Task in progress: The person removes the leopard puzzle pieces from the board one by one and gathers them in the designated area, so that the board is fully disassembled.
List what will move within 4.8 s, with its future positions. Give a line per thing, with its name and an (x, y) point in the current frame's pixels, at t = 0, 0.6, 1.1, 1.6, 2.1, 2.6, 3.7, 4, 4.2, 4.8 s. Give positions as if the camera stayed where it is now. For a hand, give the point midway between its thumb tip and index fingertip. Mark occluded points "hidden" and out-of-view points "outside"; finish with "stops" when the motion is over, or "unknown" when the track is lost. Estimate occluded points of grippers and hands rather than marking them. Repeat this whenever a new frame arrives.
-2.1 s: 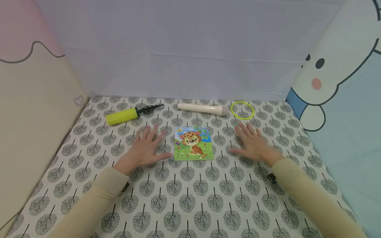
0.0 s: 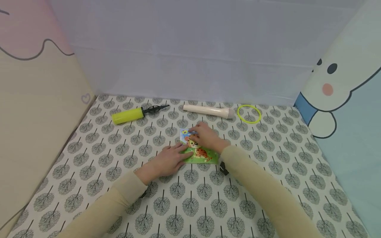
puzzle piece with bee and leopard ear: (186, 136) (187, 136) (187, 136) (188, 134) (188, 134) (192, 132) (223, 135) stops
right hand: (188, 135) (183, 136) (183, 135) (183, 135) (184, 132) (191, 128) (222, 130) (221, 131) stops

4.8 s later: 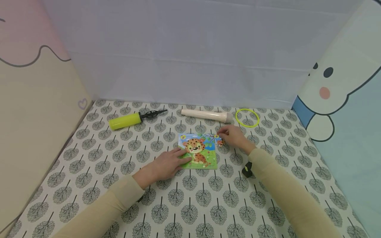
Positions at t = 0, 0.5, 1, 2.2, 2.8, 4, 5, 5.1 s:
right hand: (217, 134) (203, 135) (193, 138) (191, 137) (191, 138) (193, 136) stops

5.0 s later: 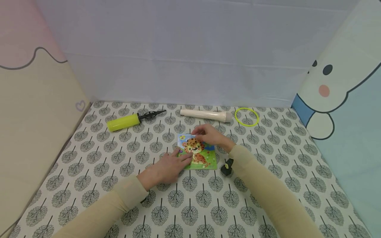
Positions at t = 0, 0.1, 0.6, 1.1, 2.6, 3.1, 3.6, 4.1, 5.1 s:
puzzle piece with spotted leopard forehead: (195, 141) (195, 140) (208, 138) (227, 138) (231, 140) (233, 139) stops
right hand: (193, 136) (193, 135) (207, 133) (226, 133) (230, 135) (214, 137) (203, 138) (200, 138) (199, 138)

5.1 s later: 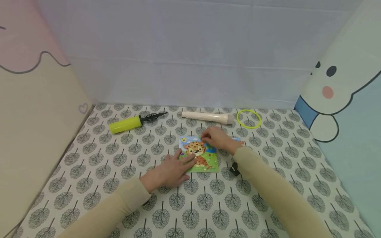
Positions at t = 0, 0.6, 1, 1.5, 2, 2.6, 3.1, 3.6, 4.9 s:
puzzle piece with blue sky and leaves: (208, 145) (209, 146) (209, 145) (209, 145) (208, 143) (215, 141) (235, 141) (249, 143) (251, 144)
right hand: (200, 140) (200, 140) (200, 139) (200, 139) (203, 138) (212, 137) (233, 135) (246, 136) (247, 137)

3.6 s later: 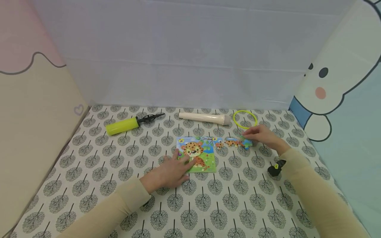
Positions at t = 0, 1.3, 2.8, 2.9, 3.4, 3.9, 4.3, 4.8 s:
left hand: (194, 169) (190, 177) (190, 178) (190, 178) (190, 180) stops
right hand: (242, 136) (244, 137) (182, 152) stops

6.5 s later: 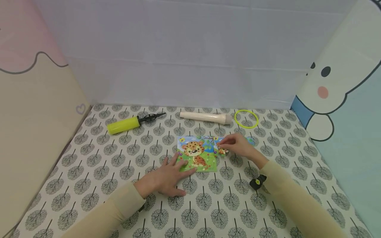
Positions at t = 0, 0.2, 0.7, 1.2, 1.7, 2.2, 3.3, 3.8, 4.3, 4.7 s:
puzzle piece with leopard mouth: (197, 153) (197, 153) (197, 153) (197, 153) (197, 153) (197, 153) (196, 153) (196, 152) (196, 151) (206, 148)
right hand: (219, 146) (220, 148) (221, 149) (219, 145) (201, 148) (196, 147) (194, 147) (194, 146) (195, 145) (207, 142)

